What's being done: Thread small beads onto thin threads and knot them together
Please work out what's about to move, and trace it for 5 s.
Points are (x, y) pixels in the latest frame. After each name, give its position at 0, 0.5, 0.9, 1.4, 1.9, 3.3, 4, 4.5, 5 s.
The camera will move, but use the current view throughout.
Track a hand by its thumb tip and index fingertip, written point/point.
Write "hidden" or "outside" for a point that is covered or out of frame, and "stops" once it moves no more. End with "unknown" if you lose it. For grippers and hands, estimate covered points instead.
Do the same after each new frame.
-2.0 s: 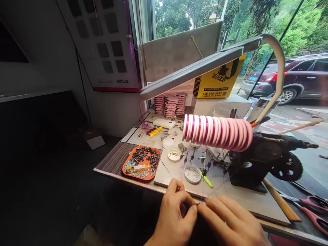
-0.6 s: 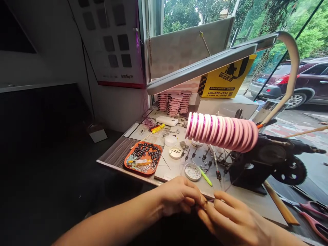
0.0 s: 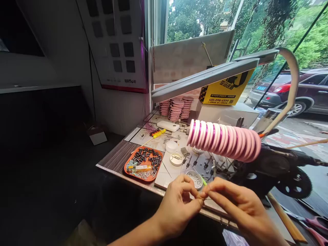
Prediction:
thin purple thread with small beads: (201, 195) (202, 211) (213, 215) (205, 199) (195, 187) (204, 200) (201, 189) (208, 209) (199, 191)
left hand: (206, 202)/(202, 208) (201, 210)/(200, 209) (208, 215)/(208, 215) (210, 205)/(207, 213) (196, 198)/(204, 204) (202, 206)/(204, 214) (196, 208)/(204, 221) (204, 212)/(201, 211) (197, 210)/(205, 221)
right hand: (209, 194)/(205, 202) (214, 222)/(216, 236) (226, 230)/(213, 235) (207, 198)/(209, 211) (202, 180)/(205, 191) (206, 196)/(202, 196) (202, 183)/(203, 192) (206, 223)/(200, 226) (202, 190)/(200, 194)

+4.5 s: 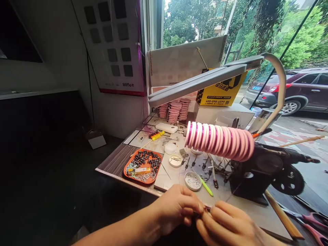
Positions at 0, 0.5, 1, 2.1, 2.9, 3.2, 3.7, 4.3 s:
thin purple thread with small beads: (207, 209) (197, 192) (204, 211) (202, 211) (195, 192) (202, 209) (195, 205) (199, 207)
left hand: (203, 213)/(200, 212) (196, 211)/(204, 222) (200, 215)/(198, 213) (198, 214)/(197, 214) (191, 208)/(199, 214) (199, 215)/(198, 216) stops
right hand: (204, 223)/(199, 227) (199, 191)/(198, 195) (201, 220)/(196, 222) (198, 218)/(197, 226) (193, 185)/(196, 194) (204, 219)/(196, 223) (200, 214)/(196, 224) (202, 214)/(197, 222)

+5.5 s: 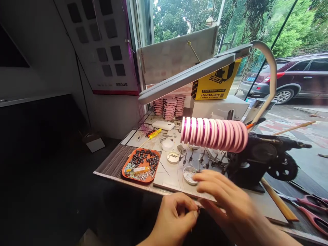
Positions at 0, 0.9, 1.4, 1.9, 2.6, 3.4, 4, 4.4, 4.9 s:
thin purple thread with small beads: (198, 210) (211, 217) (216, 223) (215, 222) (209, 222) (208, 223) (207, 222) (206, 225) (209, 221)
left hand: (199, 213)/(198, 221) (207, 225)/(209, 231) (218, 237)/(216, 236) (220, 237)/(214, 234) (201, 242)/(207, 231) (199, 242)/(206, 230) (198, 243)/(204, 230) (213, 238)/(204, 229) (211, 229)/(205, 227)

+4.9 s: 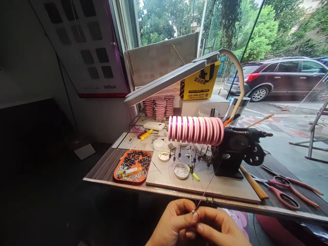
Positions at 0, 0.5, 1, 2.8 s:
thin purple thread with small beads: (195, 210) (196, 209) (200, 199) (178, 206)
left hand: (197, 216)/(193, 216) (200, 216)/(194, 216) (199, 200)/(196, 210) (170, 194)/(174, 197)

